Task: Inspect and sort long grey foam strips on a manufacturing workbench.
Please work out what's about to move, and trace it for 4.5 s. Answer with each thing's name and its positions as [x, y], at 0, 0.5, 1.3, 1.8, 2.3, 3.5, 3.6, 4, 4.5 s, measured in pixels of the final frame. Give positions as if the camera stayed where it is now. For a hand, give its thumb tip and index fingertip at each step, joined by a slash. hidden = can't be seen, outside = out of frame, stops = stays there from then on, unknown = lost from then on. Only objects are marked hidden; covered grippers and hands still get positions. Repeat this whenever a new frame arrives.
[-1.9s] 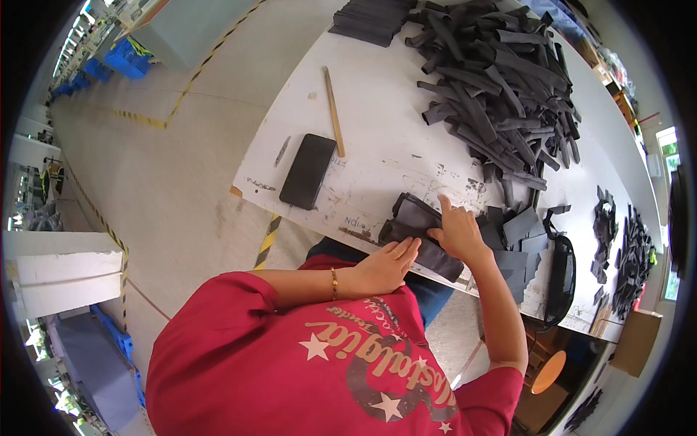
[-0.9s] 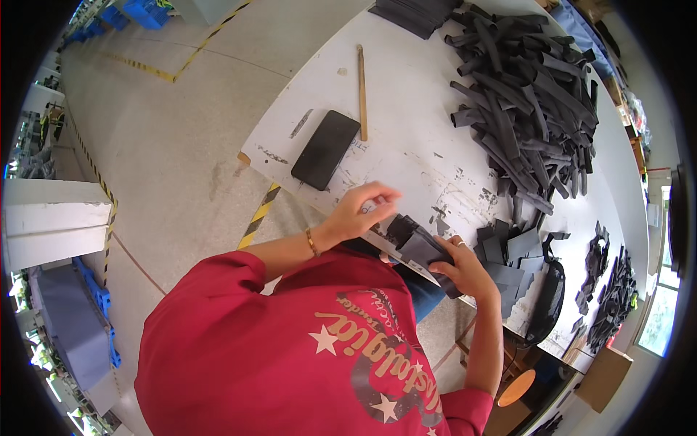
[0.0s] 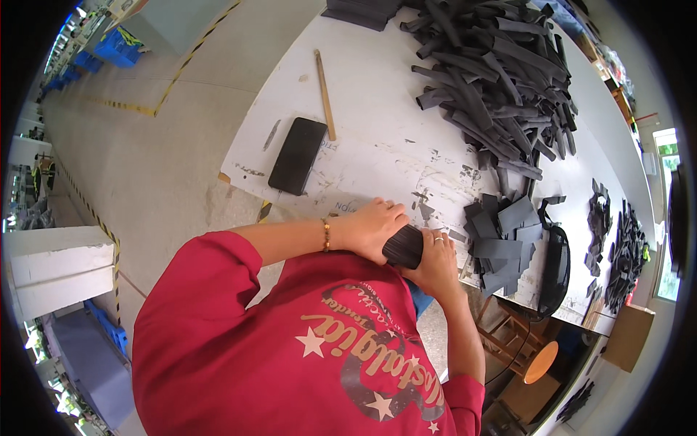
stack of flat grey strips: [403, 245] [414, 200] [379, 105] [359, 66] [346, 24] [343, 30] stops
grey fabric sleeve: hidden hidden hidden hidden hidden hidden hidden [459, 101] [441, 146]
left hand: [384, 255]/[405, 222] [397, 217]/[430, 174] [328, 16]/[336, 34] [333, 1]/[340, 20] outside/[331, 7] [414, 71]/[420, 64] [445, 93]/[443, 89] [460, 107]/[455, 110] [434, 145]/[439, 159]
right hand: [404, 264]/[425, 226] [407, 221]/[439, 176] [383, 130]/[404, 95] [363, 84]/[375, 50] [354, 38]/[363, 11] [442, 175]/[446, 165] [478, 213]/[482, 208] [512, 266]/[511, 268] [507, 256]/[507, 259]

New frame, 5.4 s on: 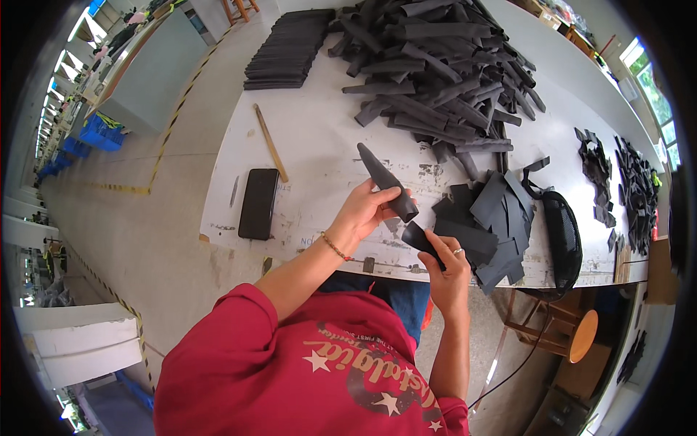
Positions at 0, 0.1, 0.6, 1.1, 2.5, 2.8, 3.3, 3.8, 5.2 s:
grey fabric sleeve: [388, 182] [391, 183] [396, 186] [396, 182] [376, 184] [374, 188] [372, 193] [374, 197] [387, 219]
flat dark insert strip: [423, 242] [421, 237] [433, 231] [438, 225] hidden hidden hidden hidden hidden
left hand: [396, 188]/[397, 177] [400, 191]/[400, 180] [402, 190]/[405, 182] [410, 195]/[406, 176] [386, 171]/[406, 174] [389, 183]/[409, 185] [387, 188]/[408, 188] [373, 181]/[396, 171] [402, 117]/[405, 119]
right hand: [426, 255]/[431, 232] [430, 250]/[433, 228] [440, 247]/[442, 229] [441, 238]/[445, 218] [415, 236]/[420, 232] [411, 236]/[416, 232] [401, 232]/[408, 226] [418, 220]/[418, 222] [459, 249]/[460, 237]

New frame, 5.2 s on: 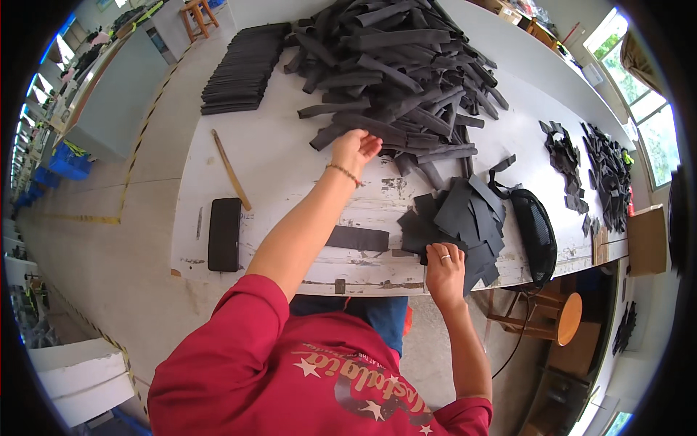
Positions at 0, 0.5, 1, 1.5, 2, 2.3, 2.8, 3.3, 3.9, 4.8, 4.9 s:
grey fabric sleeve: [370, 128] [357, 183] [369, 185] [370, 193] [370, 197] [373, 203] [345, 193] [339, 190] [337, 205] [333, 211] [333, 212]
flat dark insert strip: hidden [461, 230] [429, 248] [409, 250] [407, 245] [414, 240] [403, 249] [387, 249] [390, 251] hidden hidden
grey fabric sleeve: hidden [320, 174] [342, 178] stops
grey fabric sleeve: [332, 109] [323, 141] [324, 162] stops
left hand: [363, 130]/[366, 132] [358, 186]/[362, 187] [377, 194]/[382, 195] [373, 191]/[381, 190] [372, 191]/[383, 191] [375, 196]/[386, 195] [384, 207]/[389, 189] [377, 207]/[388, 209] [358, 198]/[376, 195] [355, 214]/[378, 215] [357, 215]/[380, 217]
right hand: [431, 259]/[431, 247] [458, 237]/[464, 226] [417, 266]/[436, 250] [407, 268]/[413, 249] [418, 263]/[420, 247] [427, 255]/[428, 241] [393, 253]/[411, 229] [380, 255]/[389, 246] [384, 262]/[391, 254] [379, 259]/[383, 258] [378, 257]/[382, 257]

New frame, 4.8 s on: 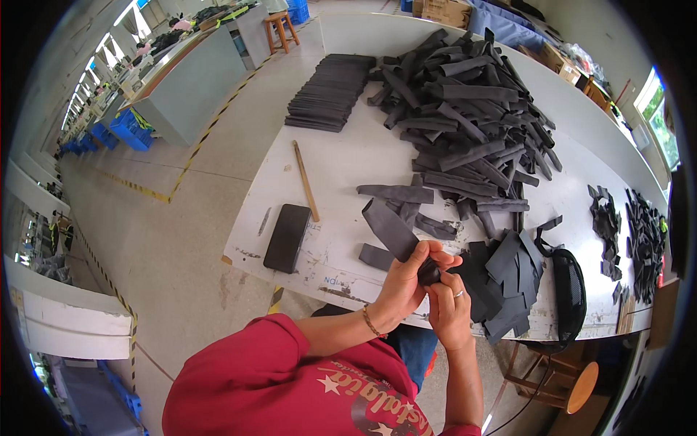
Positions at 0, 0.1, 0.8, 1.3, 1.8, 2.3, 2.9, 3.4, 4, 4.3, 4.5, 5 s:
grey fabric sleeve: [400, 237] [399, 238] [409, 237] [412, 245] [403, 245] [396, 264] [389, 262] [366, 256] stops
grey fabric sleeve: [411, 207] [411, 207] [411, 207] [411, 207] [411, 207] [411, 207] [411, 207] [413, 214] [450, 192] [444, 189] [432, 202] [433, 221]
flat dark insert strip: hidden hidden hidden hidden hidden hidden hidden [459, 279] [463, 270] [466, 276] [459, 275] [457, 263]
left hand: [419, 243]/[438, 248] [420, 244]/[439, 250] [410, 227]/[433, 231] [413, 237]/[434, 239] [404, 227]/[426, 228] [381, 244]/[382, 234] [381, 236]/[377, 231] [415, 213]/[405, 213] [434, 198]/[444, 205] [450, 205]/[459, 200] [439, 212]/[446, 210] [436, 225]/[445, 225]
right hand: [429, 289]/[434, 287] [428, 287]/[433, 286] [441, 280]/[447, 282] [447, 278]/[444, 277] [434, 279]/[437, 283] [437, 281]/[449, 276] [436, 280]/[450, 276] [462, 302]/[472, 285] [454, 286]/[468, 286] [458, 292]/[471, 285] [456, 291]/[475, 269] [464, 278]/[469, 264]

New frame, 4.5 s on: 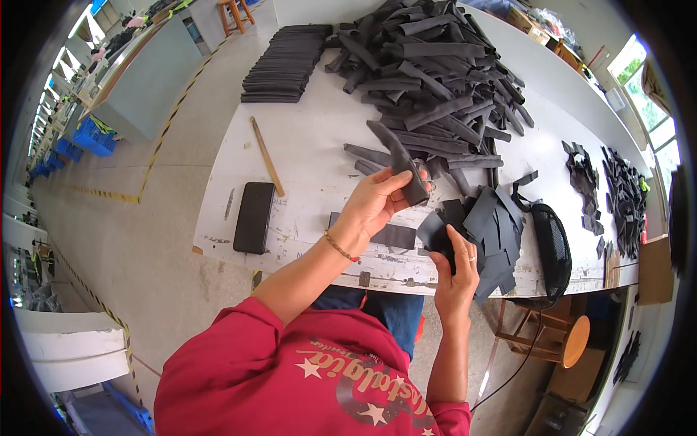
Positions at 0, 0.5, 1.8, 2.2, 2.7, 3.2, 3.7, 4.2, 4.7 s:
grey fabric sleeve: [400, 161] [403, 182] [356, 179] [362, 184] [368, 193] [368, 197] [369, 202] [371, 209] [372, 230]
flat dark insert strip: [437, 237] [434, 224] [400, 232] [402, 229] hidden hidden hidden hidden hidden
left hand: [408, 172]/[416, 169] [407, 186]/[417, 185] [387, 184]/[401, 197] [393, 194]/[411, 201] [380, 182]/[402, 183] [383, 192]/[403, 193] [372, 188]/[397, 187] [364, 187]/[385, 183] [344, 211]/[343, 202]
right hand: [436, 253]/[453, 229] [442, 239]/[447, 223] [399, 248]/[407, 239] [402, 243]/[408, 237] [416, 239]/[421, 238] [409, 242]/[414, 240] [424, 229]/[419, 224] [410, 235]/[412, 239] [411, 241]/[424, 235]

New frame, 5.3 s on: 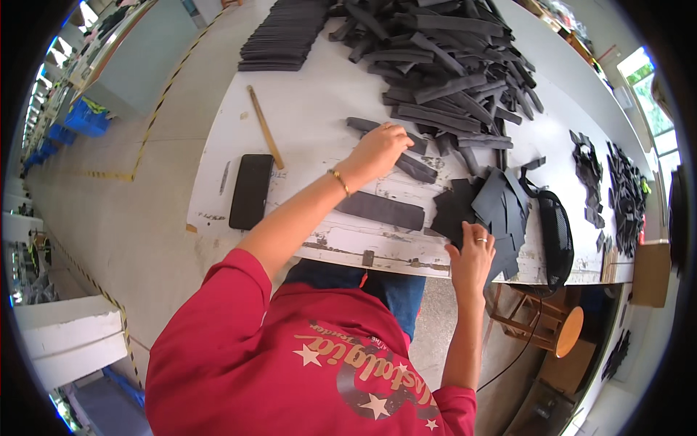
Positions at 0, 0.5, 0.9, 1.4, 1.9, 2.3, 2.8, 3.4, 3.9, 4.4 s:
grey fabric sleeve: [408, 163] [402, 164] [387, 144] [390, 159] [395, 169] [397, 170] [387, 164] [400, 178] [397, 172] [398, 172]
flat dark insert strip: hidden hidden [480, 216] [448, 225] [439, 219] [437, 218] [446, 218] stops
left hand: [404, 152]/[408, 149] [375, 161]/[377, 157] [382, 150]/[380, 136] [402, 154]/[403, 155] [406, 160]/[411, 163] [407, 161]/[410, 165] [394, 156]/[399, 158] [402, 167]/[407, 162] [405, 170]/[408, 159] [407, 171]/[412, 160]
right hand: [459, 244]/[470, 228] [457, 250]/[459, 240] [479, 226]/[489, 212] [418, 222]/[439, 208] [427, 204]/[429, 209] [429, 204]/[433, 207] [436, 232]/[456, 209] [435, 231]/[446, 212] [440, 225]/[450, 206] [448, 231]/[453, 210]

